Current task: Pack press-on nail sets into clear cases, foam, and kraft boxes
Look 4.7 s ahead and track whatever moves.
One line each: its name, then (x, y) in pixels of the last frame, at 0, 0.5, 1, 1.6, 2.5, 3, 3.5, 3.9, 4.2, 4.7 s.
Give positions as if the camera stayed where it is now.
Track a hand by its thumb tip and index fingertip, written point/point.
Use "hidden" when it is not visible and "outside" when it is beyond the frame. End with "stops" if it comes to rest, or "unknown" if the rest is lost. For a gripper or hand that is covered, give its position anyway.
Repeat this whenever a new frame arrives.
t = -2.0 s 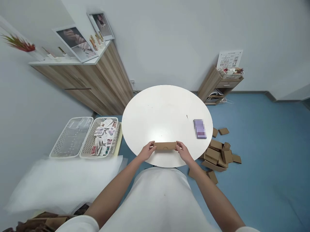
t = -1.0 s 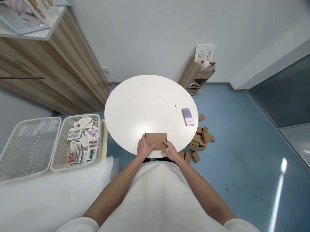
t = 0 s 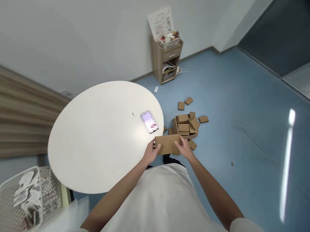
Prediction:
folded kraft box: (168, 144) (175, 131) (182, 119) hidden hidden hidden hidden hidden hidden hidden
right hand: (171, 143)/(173, 136) (205, 137)/(209, 134) (174, 141)/(177, 133) (116, 178)/(117, 172) (63, 215)/(66, 209) outside/(45, 227) (12, 231)/(16, 226) (17, 231)/(21, 226) (23, 225)/(25, 223) (12, 229)/(20, 220)

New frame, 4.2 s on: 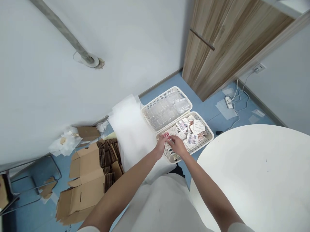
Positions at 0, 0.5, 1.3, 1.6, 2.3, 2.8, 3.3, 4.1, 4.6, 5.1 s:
card of red press-on nails: (166, 137) (171, 140) (191, 211) outside outside outside outside outside (237, 226) (210, 176)
left hand: (168, 141)/(169, 137) (169, 146)/(169, 139) (184, 212)/(186, 203) outside outside outside outside outside outside/(236, 210) (202, 177)/(207, 167)
right hand: (169, 142)/(168, 138) (174, 148)/(174, 142) outside/(200, 223) outside outside outside outside outside outside/(252, 229) (210, 186)/(218, 177)

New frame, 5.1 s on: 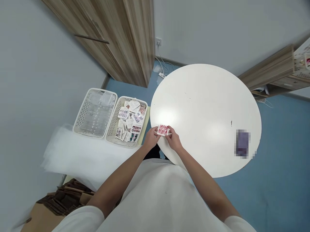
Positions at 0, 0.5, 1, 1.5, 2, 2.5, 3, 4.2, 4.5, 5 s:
card of red press-on nails: (163, 130) (160, 127) (159, 123) stops
left hand: (160, 135)/(159, 126) (158, 134)/(157, 125) (157, 131)/(155, 122) (157, 130)/(155, 121) (156, 132)/(155, 124) (149, 145)/(146, 139) (135, 167)/(132, 159) (101, 127)/(102, 124) (93, 108)/(100, 106) (95, 105)/(102, 103)
right hand: (167, 136)/(168, 126) (163, 134)/(166, 126) (161, 130)/(164, 124) (160, 129)/(164, 122) (161, 132)/(165, 125) (164, 142)/(163, 136) (147, 151)/(146, 146) (114, 111)/(116, 108) (110, 102)/(112, 97) (109, 104)/(110, 97)

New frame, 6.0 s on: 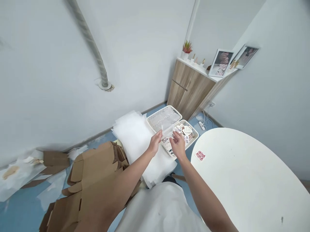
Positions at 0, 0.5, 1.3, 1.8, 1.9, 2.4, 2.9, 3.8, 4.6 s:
clear hinged plastic case: (167, 132) (189, 175) (246, 223) (256, 221) (255, 221) outside (265, 230) outside (254, 228)
left hand: (161, 133)/(163, 130) (183, 174)/(178, 164) (248, 223)/(242, 218) (255, 224)/(243, 215) (252, 223)/(240, 211) outside/(257, 216) outside/(257, 213) (245, 230)/(241, 218) outside/(237, 223)
right hand: (171, 138)/(172, 131) (199, 180)/(200, 176) (258, 223)/(257, 204) outside/(264, 227) outside/(263, 229) outside outside outside outside/(259, 227)

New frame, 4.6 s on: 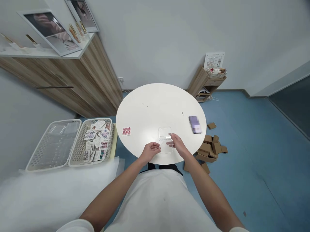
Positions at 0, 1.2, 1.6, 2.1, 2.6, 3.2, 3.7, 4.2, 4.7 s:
card of red press-on nails: (126, 131) (126, 131) (126, 131) (126, 131) (126, 131) (127, 131) (128, 132) (142, 132) (166, 139)
clear hinged plastic case: (165, 139) (166, 134) (167, 128) stops
left hand: (161, 150)/(160, 146) (162, 145)/(162, 141) (163, 139)/(163, 135) (163, 140)/(161, 136) (136, 147)/(137, 145) (126, 137)/(124, 128) (126, 137)/(125, 128) (139, 138)/(140, 127) (164, 145)/(164, 136)
right hand: (173, 135)/(168, 135) (172, 142)/(171, 139) (171, 137)/(171, 134) (172, 139)/(171, 134) (168, 142)/(166, 139) (132, 136)/(131, 128) (131, 135)/(134, 127) (146, 140)/(148, 128) (170, 145)/(169, 136)

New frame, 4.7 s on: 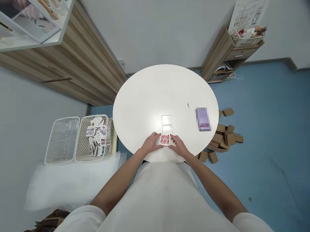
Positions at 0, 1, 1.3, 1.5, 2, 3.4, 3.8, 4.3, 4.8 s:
card of red press-on nails: (165, 139) (167, 131) (167, 130) (167, 130) (167, 131) (150, 159) (154, 158) (156, 157) (166, 155)
clear hinged plastic case: (167, 125) (167, 125) (167, 125) (167, 125) (166, 126) (149, 154) (153, 159) (155, 159) (165, 158)
left hand: (163, 146)/(163, 134) (165, 137)/(165, 127) (165, 137)/(164, 126) (165, 137)/(163, 126) (167, 133)/(162, 128) (142, 161)/(146, 152) (146, 159)/(150, 150) (145, 157)/(150, 151) (157, 161)/(161, 153)
right hand: (169, 146)/(169, 135) (171, 136)/(171, 127) (172, 136)/(171, 127) (172, 136)/(172, 125) (169, 137)/(172, 126) (156, 160)/(158, 142) (164, 160)/(160, 147) (167, 165)/(165, 152) (172, 165)/(174, 152)

